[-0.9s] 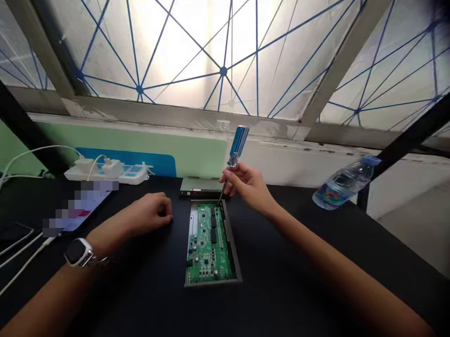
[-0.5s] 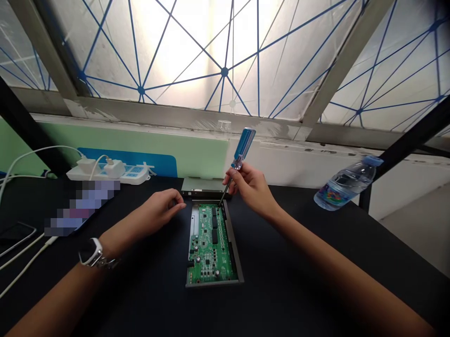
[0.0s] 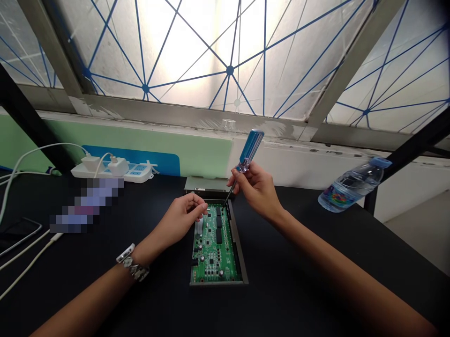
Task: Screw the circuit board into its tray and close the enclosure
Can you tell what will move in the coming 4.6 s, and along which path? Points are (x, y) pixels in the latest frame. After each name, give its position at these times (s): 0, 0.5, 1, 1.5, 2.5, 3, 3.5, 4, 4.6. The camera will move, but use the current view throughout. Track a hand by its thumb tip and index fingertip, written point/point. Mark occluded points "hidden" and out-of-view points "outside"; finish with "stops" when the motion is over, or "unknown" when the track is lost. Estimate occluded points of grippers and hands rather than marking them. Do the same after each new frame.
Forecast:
blue-handled screwdriver: (243, 166) (249, 164) (251, 169) (252, 167) (257, 167) (257, 167) (258, 167) (255, 168) (250, 165)
small screw: hidden hidden (196, 200) (197, 199) (201, 198) (203, 202) (204, 205) (204, 207) (206, 209)
left hand: (210, 204)/(206, 209) (208, 197)/(204, 207) (196, 196)/(196, 206) (198, 197)/(196, 209) (205, 206)/(202, 201) (205, 207)/(203, 212) (205, 209)/(202, 212) (204, 210)/(203, 214) (204, 212)/(203, 216)
right hand: (234, 171)/(235, 175) (238, 167)/(237, 170) (242, 166)/(242, 173) (244, 166)/(244, 171) (246, 169)/(251, 169) (246, 169)/(251, 170) (245, 170)/(249, 172) (241, 170)/(244, 172) (231, 170)/(235, 171)

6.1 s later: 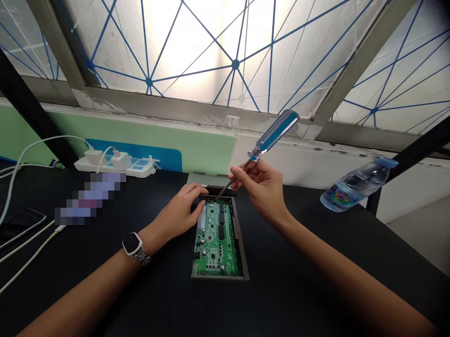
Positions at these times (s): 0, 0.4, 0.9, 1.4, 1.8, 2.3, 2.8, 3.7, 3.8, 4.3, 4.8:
blue-handled screwdriver: (255, 156) (254, 155) (248, 157) (242, 159) (242, 160) (238, 160) (230, 161) stops
metal tray with green circuit board: (219, 238) (222, 240) (227, 243) (241, 246) stops
left hand: (203, 201)/(211, 196) (202, 242)/(202, 189) (217, 282)/(213, 196) (247, 273)/(215, 197) (241, 258)/(213, 197) (236, 240)/(216, 195) (226, 198)/(226, 192) (230, 194)/(235, 194) (229, 193)/(235, 195) (231, 196)/(224, 192) (227, 195)/(224, 194)
right hand: (232, 169)/(238, 175) (234, 169)/(238, 174) (230, 171)/(232, 177) (229, 174)/(228, 178) (228, 174)/(227, 178) (226, 176)/(224, 180) (218, 177)/(222, 188) (222, 186)/(214, 183) (223, 186)/(215, 186) (220, 183)/(225, 190) (218, 183)/(222, 183)

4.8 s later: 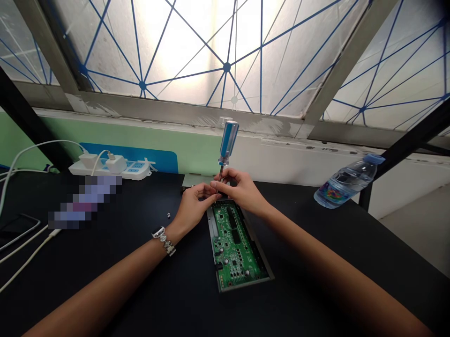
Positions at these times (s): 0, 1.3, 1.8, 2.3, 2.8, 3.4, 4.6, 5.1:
left hand: (222, 194)/(219, 194) (224, 194)/(218, 195) (221, 192)/(225, 191) (225, 195)/(218, 187) (223, 194)/(219, 196) (221, 194)/(226, 194) (219, 194)/(226, 193) (211, 201)/(215, 204)
right hand: (212, 183)/(217, 183) (215, 181)/(222, 187) (218, 183)/(212, 179) (218, 180)/(224, 185) (214, 180)/(222, 183) (217, 182)/(217, 185) (224, 167)/(225, 165) (223, 167)/(227, 165)

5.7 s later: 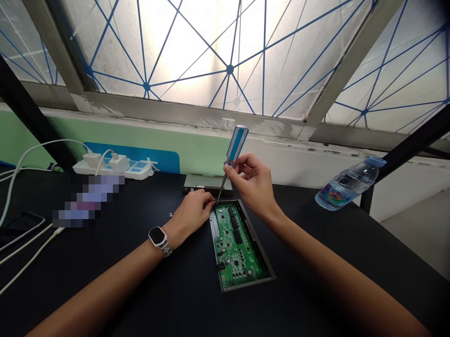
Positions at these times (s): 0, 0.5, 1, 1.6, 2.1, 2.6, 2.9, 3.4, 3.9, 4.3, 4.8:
blue-handled screwdriver: (230, 163) (254, 152) (308, 202) (287, 206) (270, 213) (265, 217) (265, 217) (274, 203) (271, 198) (272, 199) (284, 169)
metal tray with green circuit board: (238, 243) (239, 248) (243, 252) (214, 247) (210, 243) stops
small screw: (171, 214) (171, 214) (171, 214) (171, 214) (171, 214) hidden hidden hidden (198, 205) (199, 205) (206, 199)
left hand: (212, 202)/(215, 204) (201, 214)/(206, 211) (257, 242)/(257, 227) (208, 211)/(213, 200) (178, 207)/(177, 207) (169, 212)/(172, 217) (177, 209)/(175, 212) (195, 198)/(192, 215) (195, 200)/(194, 211) (197, 200)/(194, 213) (205, 193)/(201, 208)
right hand: (225, 167)/(234, 169) (249, 158)/(257, 160) (312, 191)/(312, 200) (291, 197)/(289, 205) (273, 204)/(272, 214) (271, 207)/(269, 215) (269, 207)/(268, 216) (273, 198)/(277, 199) (267, 194)/(275, 194) (267, 196)/(274, 195) (272, 168)/(277, 170)

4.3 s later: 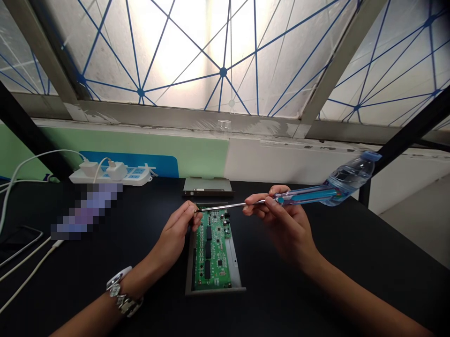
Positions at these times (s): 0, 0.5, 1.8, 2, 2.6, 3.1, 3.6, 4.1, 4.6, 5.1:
blue-handled screwdriver: (271, 200) (281, 170) (230, 163) stops
small screw: (199, 210) (206, 203) hidden hidden hidden hidden hidden hidden hidden hidden
left hand: (197, 204)/(195, 218) (205, 197)/(201, 213) (231, 199)/(224, 197) (231, 195)/(221, 199) (229, 196)/(234, 199) (233, 191)/(220, 196) (227, 191)/(230, 195) (233, 193)/(222, 193) (230, 192)/(232, 194) (233, 193)/(228, 192)
right hand: (267, 198)/(274, 196) (270, 170)/(275, 171) (221, 170)/(224, 170) (220, 171)/(223, 169) (225, 180)/(220, 179) (220, 180)/(232, 180) (225, 178)/(218, 172) (219, 177)/(230, 180) (225, 180)/(221, 173) (221, 182)/(230, 184)

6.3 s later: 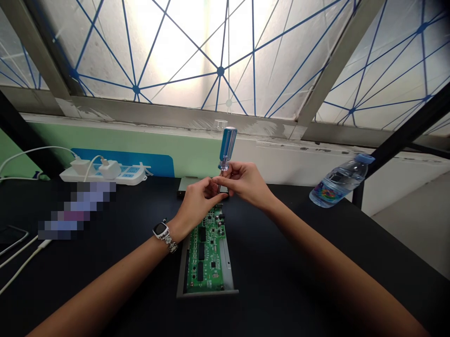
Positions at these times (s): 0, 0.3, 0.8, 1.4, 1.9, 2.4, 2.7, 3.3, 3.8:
left hand: (228, 194)/(218, 194) (225, 194)/(224, 195) (227, 195)/(228, 191) (224, 193)/(225, 193) (226, 194)/(227, 192) (226, 194)/(218, 198) (225, 195)/(226, 197) (223, 194)/(227, 195) (225, 195)/(229, 194)
right hand: (212, 182)/(226, 182) (212, 183)/(220, 180) (217, 181)/(220, 182) (213, 182)/(218, 177) (218, 180)/(218, 180) (214, 178)/(222, 181) (220, 179)/(223, 183) (224, 168)/(220, 169) (224, 171)/(227, 169)

